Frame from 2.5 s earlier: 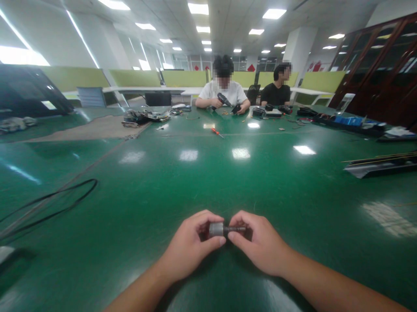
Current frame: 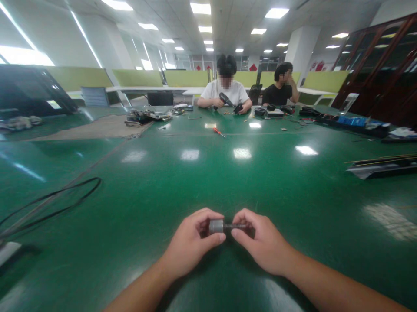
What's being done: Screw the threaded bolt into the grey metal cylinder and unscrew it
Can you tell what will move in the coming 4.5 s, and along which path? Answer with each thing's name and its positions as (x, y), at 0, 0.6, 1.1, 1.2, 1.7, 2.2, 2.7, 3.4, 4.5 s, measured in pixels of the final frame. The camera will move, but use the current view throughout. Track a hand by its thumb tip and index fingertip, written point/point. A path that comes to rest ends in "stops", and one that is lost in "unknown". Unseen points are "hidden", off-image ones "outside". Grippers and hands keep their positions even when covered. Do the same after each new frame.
right hand: (236, 233)/(235, 232) (236, 232)/(236, 232) (237, 231)/(237, 230) (237, 231)/(237, 230) (237, 230)/(236, 230) (237, 230)/(237, 230) (237, 228)/(237, 229) (238, 227)/(239, 229) (239, 225)/(241, 228)

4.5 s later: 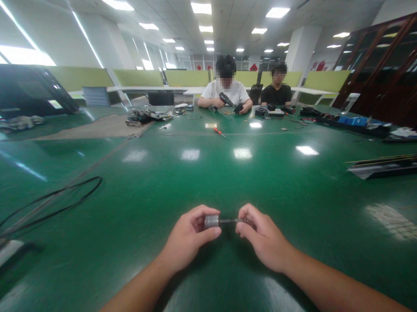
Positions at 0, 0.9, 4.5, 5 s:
right hand: (239, 224)/(241, 228) (239, 223)/(241, 227) (229, 278)/(214, 262) (229, 287)/(213, 263)

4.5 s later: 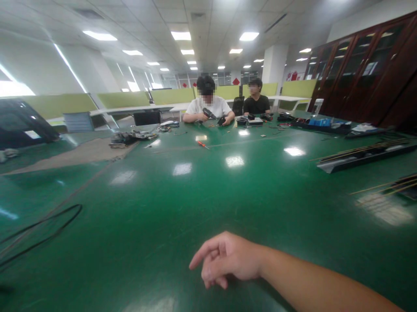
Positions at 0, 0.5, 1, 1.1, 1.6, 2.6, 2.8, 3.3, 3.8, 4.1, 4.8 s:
grey metal cylinder with threaded bolt: hidden hidden (148, 227) (189, 220) (212, 230) (212, 224) stops
right hand: (200, 283)/(192, 273) (200, 291)/(191, 274) (215, 230)/(212, 215) (224, 222)/(221, 206) (232, 237)/(217, 222) (216, 231)/(217, 230) (218, 232)/(215, 223) (217, 231)/(217, 229) stops

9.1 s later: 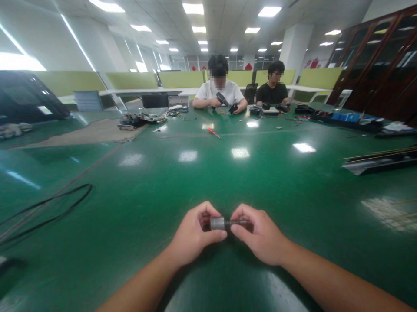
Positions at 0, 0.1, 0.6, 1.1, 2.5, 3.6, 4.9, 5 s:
right hand: (233, 228)/(234, 227) (234, 228)/(234, 227) (234, 228)/(235, 228) (235, 228)/(235, 227) (236, 227)/(236, 225) (237, 224)/(237, 223) (237, 221)/(238, 221) (238, 221)/(239, 221)

